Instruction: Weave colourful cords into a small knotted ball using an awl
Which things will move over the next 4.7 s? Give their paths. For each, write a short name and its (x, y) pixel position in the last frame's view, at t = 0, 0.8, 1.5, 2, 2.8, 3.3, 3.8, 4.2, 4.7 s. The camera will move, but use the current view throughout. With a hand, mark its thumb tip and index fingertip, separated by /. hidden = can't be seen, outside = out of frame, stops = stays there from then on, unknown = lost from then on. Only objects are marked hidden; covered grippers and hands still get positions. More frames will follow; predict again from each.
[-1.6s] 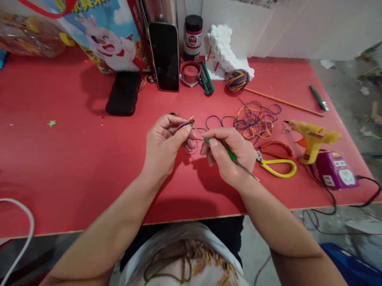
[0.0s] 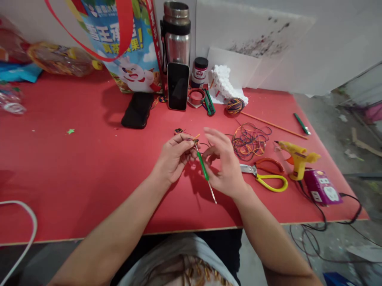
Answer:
green-handled awl: (204, 168) (206, 176) (204, 179) (205, 177) (209, 184) (212, 174) (221, 170) (230, 164) (236, 164)
partly woven colourful cord knot: (194, 143) (204, 153) (204, 153) (202, 151) (206, 152) (200, 149) (196, 146) (196, 147) (199, 150)
left hand: (198, 143)/(192, 142) (208, 153)/(203, 151) (208, 155)/(203, 152) (205, 153)/(201, 151) (208, 155)/(204, 154) (203, 148)/(198, 147) (200, 146)/(196, 144) (197, 150)/(198, 147) (200, 149)/(199, 147)
right hand: (201, 162)/(202, 137) (210, 154)/(210, 148) (219, 152)/(215, 151) (219, 156)/(204, 149) (189, 179)/(201, 152) (197, 172)/(204, 145) (209, 161)/(202, 155) (220, 151)/(211, 159) (225, 151)/(214, 161)

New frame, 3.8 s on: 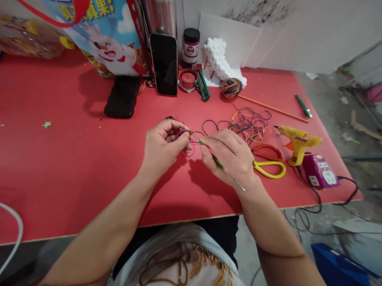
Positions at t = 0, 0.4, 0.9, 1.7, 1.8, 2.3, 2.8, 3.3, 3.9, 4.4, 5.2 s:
green-handled awl: (215, 160) (225, 152) (232, 153) (229, 137) (229, 137) (229, 137) (231, 137) stops
partly woven colourful cord knot: (188, 134) (188, 136) (191, 139) (196, 143) (197, 142) (198, 141) (197, 139) (197, 139) stops
left hand: (192, 134)/(188, 132) (190, 139)/(190, 135) (193, 137)/(191, 136) (199, 142)/(197, 141) (202, 141)/(199, 139) (202, 139)/(197, 136) (199, 137)/(194, 133) (198, 137)/(194, 134) (200, 137)/(195, 134) (201, 139)/(196, 136) (201, 140)/(199, 137)
right hand: (202, 150)/(193, 144) (213, 138)/(204, 148) (218, 137)/(207, 149) (226, 118)/(218, 137) (225, 119)/(217, 137) (229, 116)/(214, 135) (232, 117)/(215, 133) (233, 117)/(218, 133) (233, 118)/(217, 132) (233, 119)/(219, 134) (234, 119)/(221, 136)

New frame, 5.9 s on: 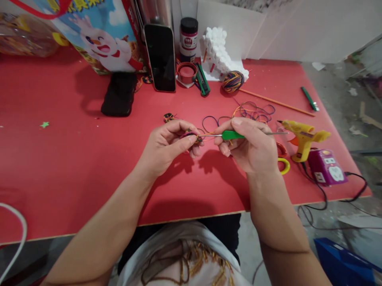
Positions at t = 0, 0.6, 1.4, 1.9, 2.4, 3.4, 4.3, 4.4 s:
green-handled awl: (233, 135) (233, 136) (229, 136) (245, 130) (224, 153) (229, 144) (222, 148) (222, 148)
left hand: (199, 137)/(198, 134) (201, 141)/(201, 138) (204, 142)/(203, 139) (205, 144)/(198, 134) (209, 147)/(195, 136) (203, 143)/(202, 140) stops
right hand: (234, 113)/(221, 132) (230, 118)/(223, 135) (218, 116)/(216, 133) (279, 91)/(226, 114) (205, 140)/(201, 140) (206, 140)/(206, 143) (209, 138)/(207, 139) (209, 138)/(207, 139)

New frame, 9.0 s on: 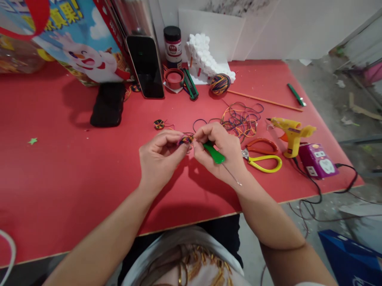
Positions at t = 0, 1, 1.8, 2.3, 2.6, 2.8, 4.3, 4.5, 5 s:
green-handled awl: (214, 154) (216, 152) (214, 153) (240, 152) (243, 154) hidden (201, 172) (191, 176) (185, 178)
partly woven colourful cord knot: (188, 141) (190, 144) (188, 141) (183, 138) (182, 141) (186, 142) (185, 150) (183, 150) (185, 154)
left hand: (190, 142)/(188, 142) (190, 146)/(191, 145) (188, 143)/(188, 142) (185, 142)/(181, 139) (181, 143)/(181, 142) (185, 145)/(184, 142) (186, 141)/(184, 140) (185, 142)/(185, 141) (191, 147)/(188, 148)
right hand: (195, 144)/(196, 141) (192, 144)/(195, 143) (192, 145)/(194, 140) (233, 124)/(212, 128) (269, 125)/(216, 149) unknown

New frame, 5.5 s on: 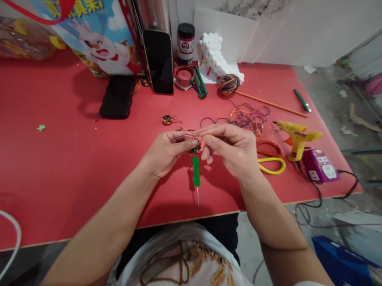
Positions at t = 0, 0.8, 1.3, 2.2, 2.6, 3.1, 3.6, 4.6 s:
green-handled awl: (196, 172) (195, 164) (199, 165) (213, 156) (211, 155) (218, 150) (216, 152) (224, 146)
partly woven colourful cord knot: (196, 147) (190, 144) (191, 144) (187, 138) (185, 135) (191, 136) stops
left hand: (203, 142)/(199, 140) (194, 135)/(191, 140) (198, 135)/(190, 140) (186, 126)/(181, 130) (185, 117)/(182, 129) (193, 135)/(184, 121) (193, 137)/(187, 121) (192, 134)/(192, 118)
right hand: (204, 137)/(201, 135) (200, 140)/(191, 140) (205, 140)/(192, 137) (196, 147)/(190, 141) (196, 148)/(187, 139) (198, 142)/(191, 134) (199, 144)/(190, 133) (198, 140)/(193, 138)

